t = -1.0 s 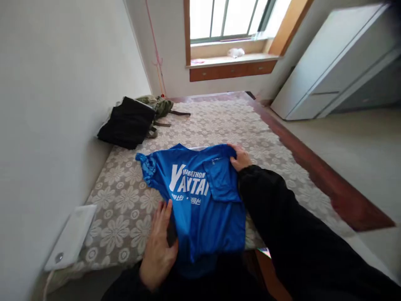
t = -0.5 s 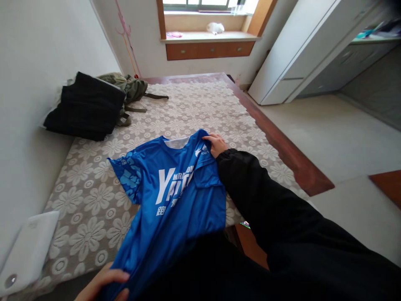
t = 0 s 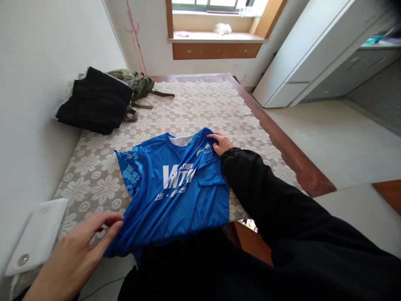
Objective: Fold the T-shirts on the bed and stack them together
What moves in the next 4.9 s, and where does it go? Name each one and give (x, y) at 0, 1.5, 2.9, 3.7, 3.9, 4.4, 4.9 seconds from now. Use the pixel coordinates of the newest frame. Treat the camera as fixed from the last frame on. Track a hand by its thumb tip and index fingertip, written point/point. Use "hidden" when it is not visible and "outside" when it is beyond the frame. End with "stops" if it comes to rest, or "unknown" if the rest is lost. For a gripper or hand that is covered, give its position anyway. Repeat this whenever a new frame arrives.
blue marathon T-shirt: (177, 192) (171, 186) (176, 190) (178, 190) (178, 189) (176, 187) (176, 185)
left hand: (125, 219)/(128, 212) (106, 150)/(106, 153) (145, 138)/(139, 143) (132, 140)/(131, 136) (127, 138)/(126, 136) (128, 137)/(126, 136) (142, 145)/(148, 140)
right hand: (213, 145)/(204, 138) (215, 140)/(215, 139) (210, 138)/(208, 129) (212, 136)/(202, 132) (211, 133)/(205, 129) (212, 131)/(211, 132) (202, 136)/(196, 130)

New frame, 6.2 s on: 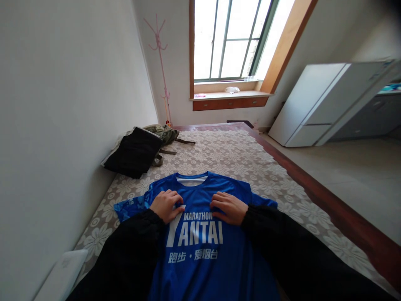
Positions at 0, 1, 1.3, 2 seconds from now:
left hand: (184, 208)/(181, 205) (177, 197)/(179, 195) (177, 198)/(176, 184) (182, 202)/(176, 184)
right hand: (211, 214)/(211, 211) (214, 201)/(214, 204) (214, 199)/(213, 184) (210, 208)/(212, 185)

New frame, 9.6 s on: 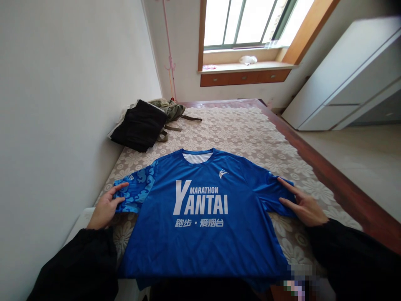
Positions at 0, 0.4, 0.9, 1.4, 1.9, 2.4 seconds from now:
left hand: (127, 195)/(127, 186) (156, 191)/(142, 165) (163, 190)/(163, 176) (163, 191)/(163, 176) (161, 188)/(162, 176) (161, 183)/(161, 171)

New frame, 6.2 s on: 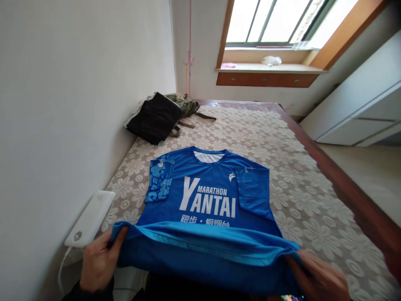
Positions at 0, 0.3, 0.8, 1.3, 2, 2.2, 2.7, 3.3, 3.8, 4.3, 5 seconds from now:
blue marathon T-shirt: (206, 217) (208, 217) (207, 218) (207, 220) (209, 217) (210, 212) (207, 200) (208, 199) (207, 197) stops
left hand: (127, 228)/(125, 240) (123, 214)/(124, 211) unknown
right hand: (288, 256)/(280, 255) (315, 266)/(305, 257) unknown

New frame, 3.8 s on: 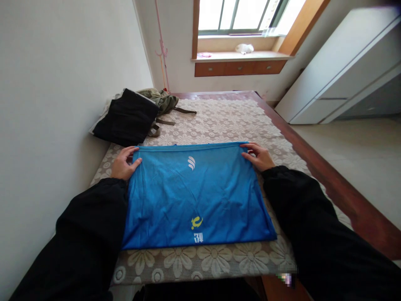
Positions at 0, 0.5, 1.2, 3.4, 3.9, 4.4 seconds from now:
left hand: (141, 159)/(140, 150) (140, 161)/(141, 148) (137, 159)/(135, 150) (112, 250)/(112, 248) unknown
right hand: (241, 154)/(240, 148) (245, 158)/(238, 145) (252, 153)/(251, 146) (283, 235)/(290, 245) (282, 233)/(286, 242) (283, 233)/(286, 241)

